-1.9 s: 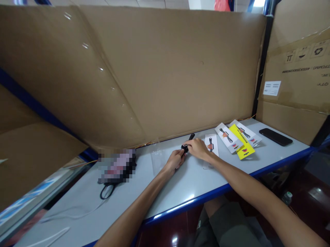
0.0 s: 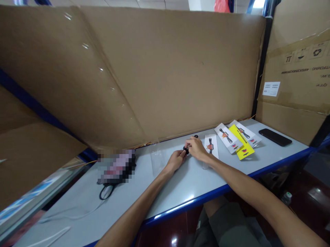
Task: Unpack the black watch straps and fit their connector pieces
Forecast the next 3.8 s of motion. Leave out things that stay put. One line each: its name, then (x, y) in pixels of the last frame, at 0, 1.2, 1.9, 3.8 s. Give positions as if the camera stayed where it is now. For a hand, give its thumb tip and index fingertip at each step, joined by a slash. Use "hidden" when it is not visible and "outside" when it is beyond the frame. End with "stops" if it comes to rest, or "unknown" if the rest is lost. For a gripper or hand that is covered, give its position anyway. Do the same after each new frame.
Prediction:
small black connector cap: hidden hidden (192, 153) (197, 162)
left hand: (188, 150)/(186, 158) (190, 151)/(187, 158) (189, 153)/(187, 160) (179, 152)/(180, 152)
right hand: (191, 147)/(185, 149) (190, 148)/(186, 146) (192, 148)/(191, 149) (213, 138)/(213, 137)

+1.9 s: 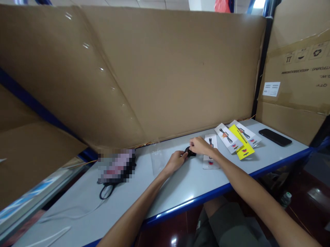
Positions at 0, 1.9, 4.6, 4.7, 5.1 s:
black strap-shaped piece: (188, 152) (184, 149) (198, 151) stops
white and yellow backing card: (210, 152) (211, 152) (222, 141) (222, 145) (197, 146)
small black connector cap: (192, 153) (197, 162) stops
left hand: (189, 153)/(187, 160) (179, 151)/(180, 152) (189, 152)/(191, 153) (188, 152)/(191, 152) (188, 146)/(191, 149)
right hand: (192, 148)/(191, 149) (213, 138)/(213, 137) (217, 135)/(216, 134) (218, 133)/(216, 132) (202, 134)/(198, 130)

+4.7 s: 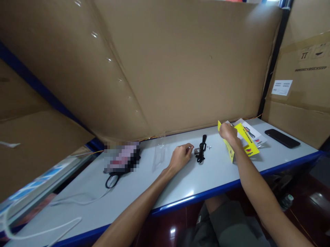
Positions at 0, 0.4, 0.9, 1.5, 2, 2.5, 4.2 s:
white and yellow backing card: (227, 143) (201, 142) (187, 147) (170, 136) (181, 145) (175, 147) hidden
white and yellow backing card: (238, 138) (238, 138) (238, 138) (234, 135) (231, 135) hidden (169, 143)
left hand: (192, 148)/(195, 149) (193, 142)/(194, 145) (189, 145)/(188, 139) (170, 138)/(170, 127) (182, 151)/(186, 144) (179, 149)/(172, 149) (167, 134)/(178, 134)
right hand: (223, 130)/(221, 129) (207, 131)/(202, 127) (194, 138)/(192, 132) (224, 129)/(224, 128) (229, 132)/(229, 128) unknown

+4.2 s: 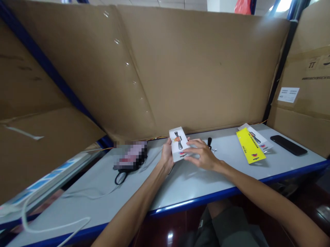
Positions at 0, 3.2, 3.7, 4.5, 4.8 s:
black strap-shaped piece: hidden (185, 147) (190, 149) (203, 141) (215, 135)
white and yellow backing card: (179, 144) (229, 151) stops
clear plastic blister tray: (179, 145) (187, 152) (190, 154) (190, 145) (174, 145)
left hand: (175, 136)/(184, 135) (180, 141)/(190, 139) (188, 143)/(194, 139) (191, 144)/(187, 135) (178, 143)/(174, 139)
right hand: (185, 158)/(183, 154) (232, 170)/(231, 169) (195, 147)/(194, 148) (202, 133)/(204, 138) (212, 130)/(214, 134)

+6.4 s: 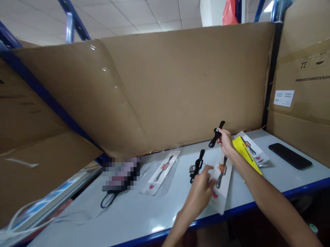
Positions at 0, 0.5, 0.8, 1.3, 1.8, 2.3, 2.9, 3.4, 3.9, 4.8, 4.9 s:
black strap-shaped piece: (217, 134) (213, 138) (208, 143) (198, 152) (190, 154) (193, 158) stops
white and yellow backing card: (221, 180) (151, 159) (157, 166) (157, 172) stops
left hand: (215, 179)/(214, 169) (138, 166)/(140, 165) (152, 159)/(150, 156) (199, 155)/(199, 161) (191, 158)/(191, 166) (190, 163)/(193, 167) (191, 162)/(193, 169) (191, 163)/(193, 169) (191, 160)/(191, 170) stops
right hand: (218, 129)/(219, 132) (212, 132)/(214, 135) (208, 137)/(209, 140) (197, 145)/(197, 148) (191, 153)/(194, 156) (192, 160)/(192, 165) (190, 155)/(192, 164) (192, 159)/(193, 160) (196, 158)/(191, 156) (194, 161)/(188, 158) (194, 161)/(188, 161)

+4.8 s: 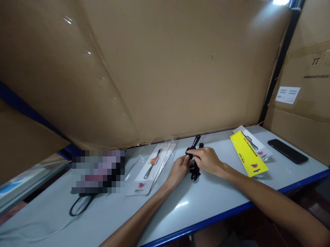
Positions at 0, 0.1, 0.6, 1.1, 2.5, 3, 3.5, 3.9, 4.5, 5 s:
right hand: (195, 155)/(187, 153) (195, 156)/(187, 155) (196, 155)/(188, 155) (198, 154)/(189, 153) (195, 155)/(192, 154) (195, 155)/(190, 156) (205, 144)/(206, 145) (204, 145)/(203, 147) (194, 150)/(195, 153) (195, 153)/(194, 154)

